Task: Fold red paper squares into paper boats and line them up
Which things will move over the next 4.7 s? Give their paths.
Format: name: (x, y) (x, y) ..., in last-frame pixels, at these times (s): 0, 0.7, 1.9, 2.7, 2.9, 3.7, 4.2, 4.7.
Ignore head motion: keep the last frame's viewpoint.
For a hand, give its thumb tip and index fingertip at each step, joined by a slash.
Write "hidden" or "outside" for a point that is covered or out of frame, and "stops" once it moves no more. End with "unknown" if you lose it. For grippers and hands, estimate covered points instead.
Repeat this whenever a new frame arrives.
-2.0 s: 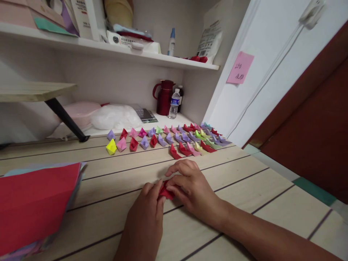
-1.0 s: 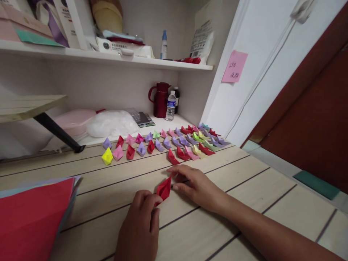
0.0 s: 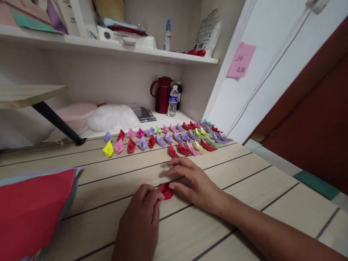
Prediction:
left hand: (156, 201)/(164, 202) (158, 191)/(157, 189) (152, 197)/(153, 186) (151, 204)/(159, 187) (153, 203)/(163, 190) (156, 199)/(163, 205) (151, 198)/(160, 201) (151, 198)/(162, 199)
right hand: (172, 185)/(166, 178) (173, 188)/(169, 197) (171, 181)/(172, 186) (171, 190)/(170, 194) (170, 192)/(170, 194) (170, 190)/(169, 194) (177, 178)/(174, 172) (172, 189)/(168, 184)

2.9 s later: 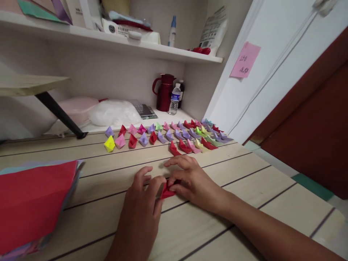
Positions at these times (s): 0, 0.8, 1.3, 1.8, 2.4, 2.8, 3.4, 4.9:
red paper boat: (167, 191) (169, 188) (168, 183) (169, 186) (169, 177) (160, 159) (164, 153) (163, 149)
left hand: (154, 196)/(164, 184) (156, 193)/(164, 199) (152, 191)/(161, 196) (152, 192)/(163, 193) (142, 177)/(146, 167) (138, 177)/(145, 175) (138, 180)/(147, 177) (144, 181)/(153, 181)
right hand: (171, 186)/(171, 189) (171, 185)/(170, 188) (179, 172)/(176, 167) (174, 184)/(170, 179) (175, 176)/(174, 179) (163, 160)/(165, 162) (162, 149)/(165, 147) (169, 155)/(169, 156)

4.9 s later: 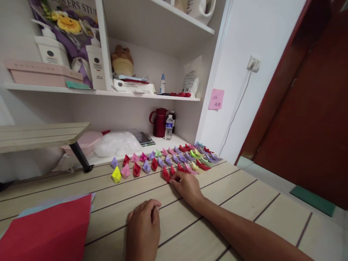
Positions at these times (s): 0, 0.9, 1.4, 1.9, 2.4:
right hand: (172, 180)/(172, 182) (173, 182)/(172, 175) (164, 207)/(164, 207) (155, 193)/(150, 194) outside/(32, 256)

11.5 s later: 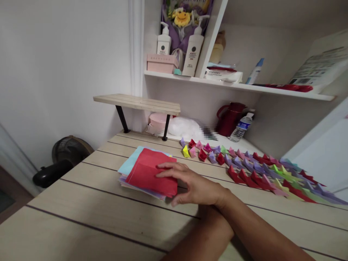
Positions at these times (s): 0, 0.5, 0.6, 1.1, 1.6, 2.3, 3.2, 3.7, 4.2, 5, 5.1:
red paper square: (152, 173) (152, 172) (150, 171) (151, 171) (152, 172) (152, 173) (151, 164) (178, 153) (296, 246) (304, 246) (309, 241)
right hand: (172, 209)/(158, 179) (172, 196)/(161, 179) (171, 184)/(164, 179) (166, 191)/(162, 191) (164, 201)/(151, 178) (165, 196)/(152, 178) (167, 175)/(158, 172) (200, 148)/(193, 149) outside outside/(329, 237) outside/(331, 235)

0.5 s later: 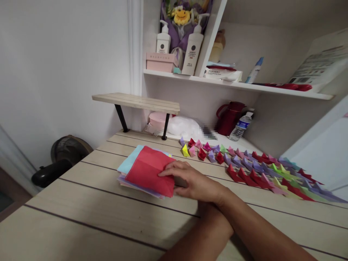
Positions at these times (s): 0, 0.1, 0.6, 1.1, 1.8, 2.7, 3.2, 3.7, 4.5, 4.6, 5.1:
red paper square: (151, 171) (150, 170) (150, 170) (152, 171) (151, 172) (150, 163) (177, 152) (294, 244) (302, 244) (306, 238) (314, 232)
right hand: (172, 195)/(160, 178) (170, 183)/(163, 178) (165, 190)/(161, 190) (163, 200)/(150, 177) (164, 194)/(151, 177) (167, 173)/(157, 171) (200, 146)/(193, 148) outside outside/(326, 234) outside/(329, 232) outside/(334, 228)

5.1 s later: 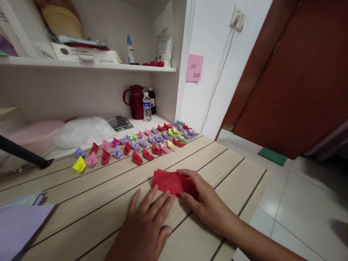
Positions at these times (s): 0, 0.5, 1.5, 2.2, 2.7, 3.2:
red paper square: (173, 183) (176, 172) outside outside outside (154, 258)
left hand: (164, 223)/(175, 200) (163, 218)/(170, 207) unknown
right hand: (186, 195)/(178, 173) (194, 185)/(185, 171) outside outside/(200, 259) (183, 251)/(196, 250) (174, 218)/(168, 203)

